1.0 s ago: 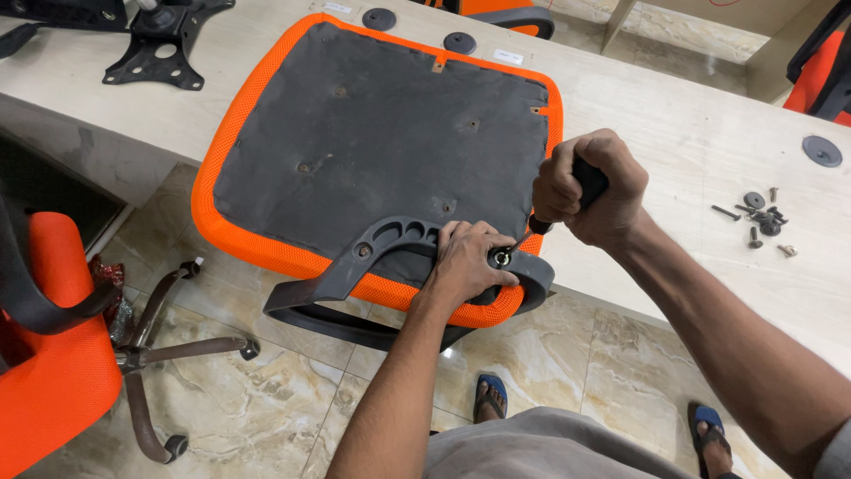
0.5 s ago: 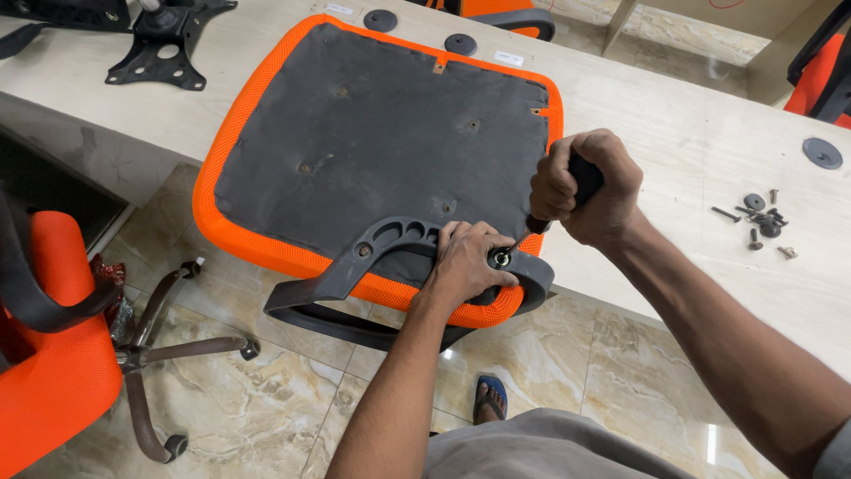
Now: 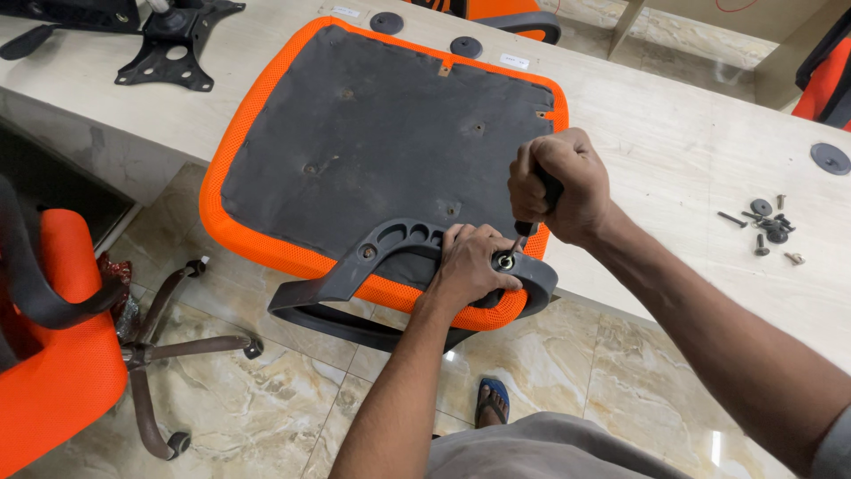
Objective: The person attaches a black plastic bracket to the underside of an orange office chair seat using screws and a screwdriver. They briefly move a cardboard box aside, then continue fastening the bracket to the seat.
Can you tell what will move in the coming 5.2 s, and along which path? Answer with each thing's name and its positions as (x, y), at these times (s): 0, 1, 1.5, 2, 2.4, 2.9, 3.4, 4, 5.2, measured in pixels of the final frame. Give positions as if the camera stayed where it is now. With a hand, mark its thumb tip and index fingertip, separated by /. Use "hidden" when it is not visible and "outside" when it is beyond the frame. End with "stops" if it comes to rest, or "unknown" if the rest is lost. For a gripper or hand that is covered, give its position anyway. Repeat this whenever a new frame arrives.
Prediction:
right hand: (537, 148)/(544, 193) (506, 163)/(538, 205) (537, 140)/(549, 184) (518, 167)/(548, 207) (558, 137)/(564, 175) (525, 162)/(542, 197) (565, 146)/(558, 180) (524, 165)/(540, 202) (526, 163)/(541, 196)

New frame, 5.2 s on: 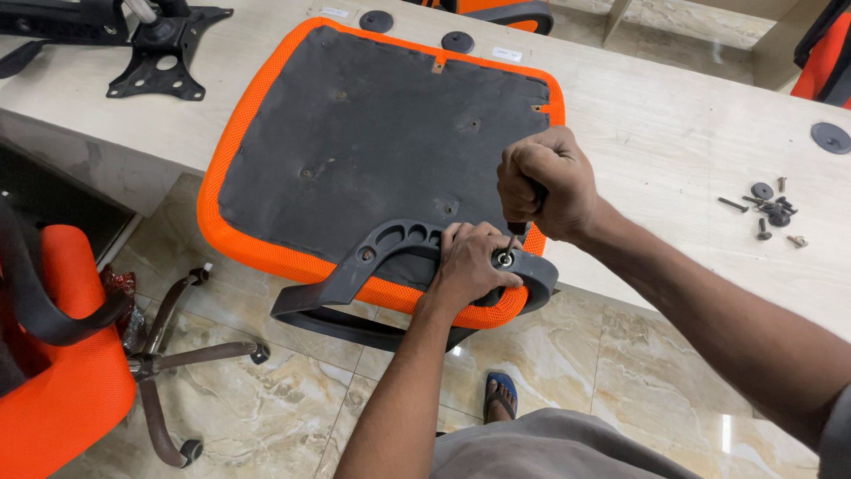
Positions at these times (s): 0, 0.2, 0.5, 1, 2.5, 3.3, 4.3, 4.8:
black-handled screwdriver: (524, 213) (527, 215) (539, 209) (541, 222) (588, 233) (369, 187) (334, 209) (334, 211)
left hand: (520, 288)/(513, 251) (522, 289)/(515, 249) (519, 291)/(514, 248) (523, 289)/(511, 249) (512, 294)/(518, 254) (368, 241)/(371, 226) (372, 293)/(364, 233) (371, 294)/(364, 235)
right hand: (521, 159)/(538, 192) (531, 161)/(538, 198) (564, 143)/(558, 179) (529, 174)/(545, 221) (666, 141)/(641, 172) (392, 101)/(386, 131) (352, 140)/(349, 179) (346, 143)/(343, 183)

